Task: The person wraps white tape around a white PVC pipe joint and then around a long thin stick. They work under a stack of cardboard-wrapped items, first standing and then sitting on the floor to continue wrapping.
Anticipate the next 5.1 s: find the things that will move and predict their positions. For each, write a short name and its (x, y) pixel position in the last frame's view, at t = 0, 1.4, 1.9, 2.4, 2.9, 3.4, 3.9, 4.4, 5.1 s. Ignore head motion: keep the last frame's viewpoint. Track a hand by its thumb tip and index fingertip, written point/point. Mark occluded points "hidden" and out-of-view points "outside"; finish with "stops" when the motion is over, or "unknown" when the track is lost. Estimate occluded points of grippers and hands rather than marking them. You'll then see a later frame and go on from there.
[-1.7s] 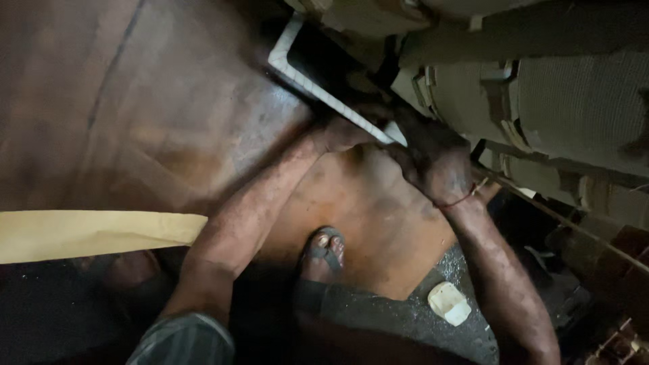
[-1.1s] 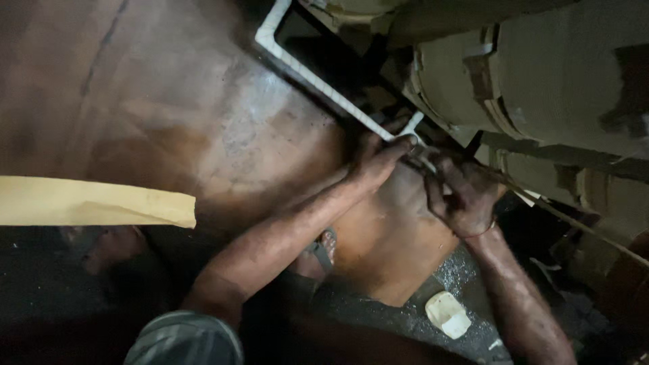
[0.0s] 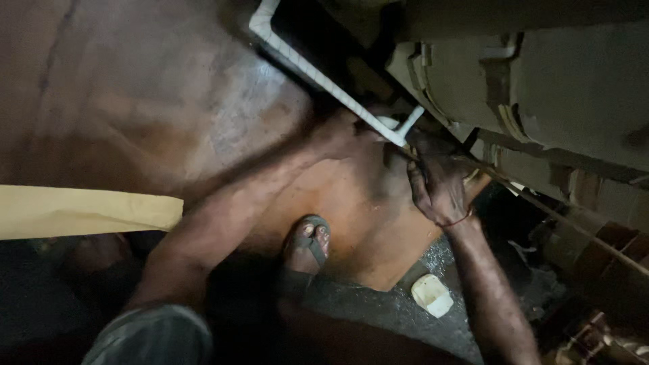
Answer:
roll of white tape: (387, 123) (370, 149) (365, 151) (378, 129) (375, 127) (386, 178) (376, 157) (376, 163) (377, 171)
left hand: (383, 140)/(392, 122) (371, 131)/(370, 136) (359, 134)/(358, 134) (351, 138)/(359, 126) (366, 137)/(392, 111) (363, 156)/(368, 138) (358, 142)/(373, 134) (383, 97)/(399, 91) (371, 158)/(381, 145)
right hand: (413, 163)/(415, 134) (362, 166)/(376, 155) (359, 167)/(368, 158) (363, 153)/(369, 149) (406, 115)/(427, 111) (377, 180)/(398, 165) (403, 174)/(412, 161) (400, 123)/(417, 111) (381, 193)/(396, 161)

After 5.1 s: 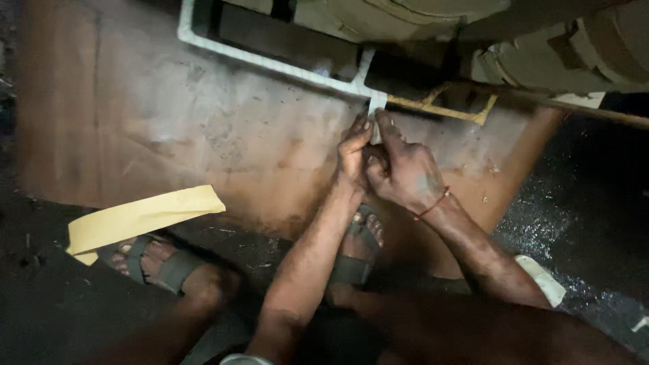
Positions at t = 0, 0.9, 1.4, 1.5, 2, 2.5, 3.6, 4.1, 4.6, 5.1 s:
roll of white tape: (376, 132) (395, 143) (388, 103) (389, 92) (410, 136) (395, 118) (397, 109) (408, 93) (419, 128) (405, 99)
left hand: (372, 122)/(383, 107) (355, 125)/(371, 113) (377, 92)/(382, 84) (389, 73)/(390, 73) (357, 104)/(383, 93) (383, 113)/(398, 108) (386, 108)/(394, 98) (383, 78)/(414, 77) (400, 130)/(404, 122) (394, 89)/(409, 89)
right hand: (379, 150)/(383, 113) (388, 142)/(396, 120) (414, 106)/(415, 95) (409, 90)/(416, 76) (398, 133)/(415, 110) (414, 138)/(431, 97) (417, 141)/(431, 107) (408, 93)/(425, 74) (406, 149)/(413, 117) (432, 124)/(443, 109)

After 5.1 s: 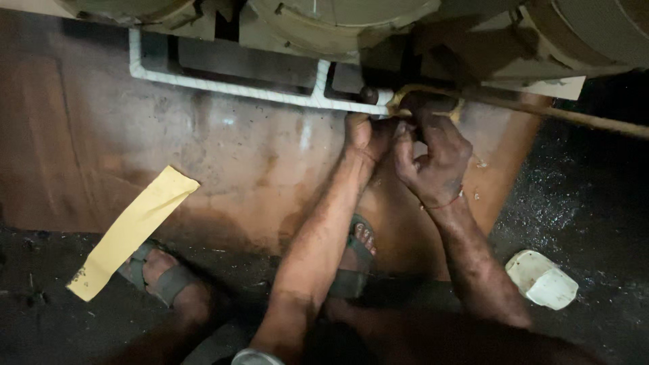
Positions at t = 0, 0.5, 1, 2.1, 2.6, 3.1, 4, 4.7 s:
roll of white tape: (383, 99) (380, 88) (372, 91) (389, 127) (367, 102) (385, 104) (411, 122) (392, 94)
left hand: (370, 91)/(386, 89) (342, 56)/(345, 40) (358, 73)/(359, 49) (374, 99)/(380, 98) (350, 110)/(350, 106) (359, 106)/(367, 87) (355, 118)/(372, 111) (374, 116)/(379, 93)
right hand: (403, 126)/(411, 109) (377, 114)/(400, 86) (378, 114)/(388, 86) (383, 137)/(395, 119) (360, 120)/(386, 122) (406, 129)/(428, 116) (401, 128)/(425, 121) (440, 125)/(447, 101)

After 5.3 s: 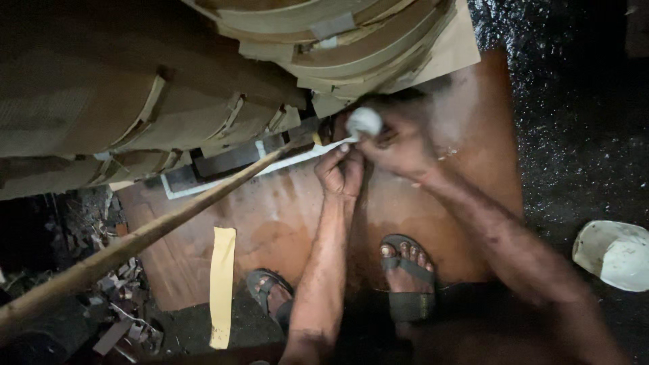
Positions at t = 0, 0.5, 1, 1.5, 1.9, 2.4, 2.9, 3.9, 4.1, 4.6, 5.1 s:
roll of white tape: (364, 124) (392, 152) (352, 125) (355, 128) (379, 125) (400, 122) (355, 121) (396, 110) (383, 113) (352, 121) (352, 123)
left hand: (345, 152)/(335, 120) (364, 150)/(359, 142) (346, 155)/(345, 128) (343, 138)/(344, 119) (331, 144)/(352, 129) (343, 143)/(351, 124) (360, 138)/(348, 116) (363, 128)/(369, 118) (361, 121)/(357, 114) (368, 148)/(353, 119) (353, 141)/(348, 122)
right hand: (358, 136)/(360, 110) (398, 155)/(393, 140) (340, 131)/(360, 124) (372, 145)/(380, 108) (392, 133)/(378, 113) (412, 137)/(405, 113) (360, 135)/(358, 121) (405, 120)/(399, 108) (397, 120)/(397, 100) (352, 130)/(353, 117) (383, 133)/(377, 111)

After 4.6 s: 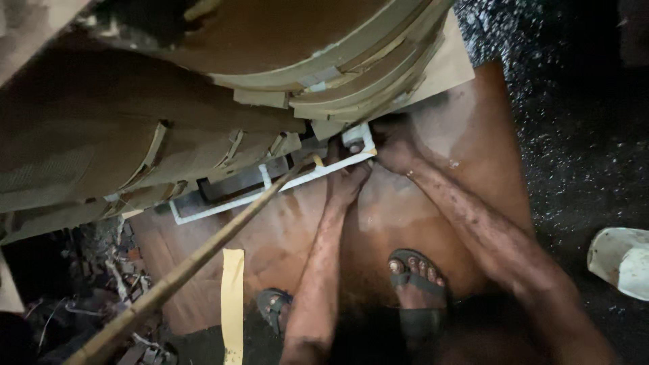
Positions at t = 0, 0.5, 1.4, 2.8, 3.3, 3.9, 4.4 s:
roll of white tape: (352, 137) (352, 139) (408, 131) (348, 152) (404, 139) (363, 139) (352, 154)
left hand: (370, 162)/(353, 135) (354, 156)/(348, 138) (350, 153)/(355, 131) (357, 154)/(346, 141) (372, 164)/(362, 142) (376, 147)/(365, 132) (352, 160)/(342, 144)
right hand: (352, 146)/(353, 133) (382, 148)/(375, 128) (417, 141)/(410, 121) (376, 162)/(348, 142) (405, 163)/(376, 146) (398, 155)/(389, 135) (359, 161)/(337, 143)

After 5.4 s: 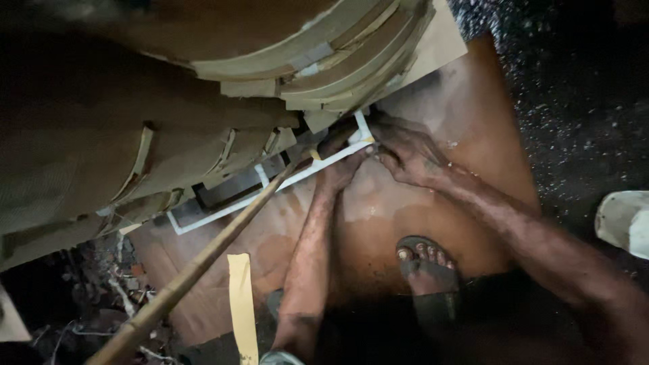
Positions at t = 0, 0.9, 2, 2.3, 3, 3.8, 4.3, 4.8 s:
roll of white tape: (356, 137) (376, 151) (352, 139) (340, 140) (371, 143) (416, 148) (427, 150) (397, 119)
left hand: (370, 146)/(362, 125) (345, 167)/(337, 131) (365, 153)/(359, 139) (339, 145)/(336, 131) (332, 115)/(336, 102) (413, 129)/(415, 118) (426, 145)/(434, 126) (400, 119)/(409, 116)
right hand: (381, 147)/(372, 126) (381, 151)/(362, 136) (361, 163)/(354, 145) (382, 142)/(376, 125) (344, 141)/(332, 122) (395, 162)/(394, 143) (407, 161)/(408, 141) (391, 162)/(394, 134)

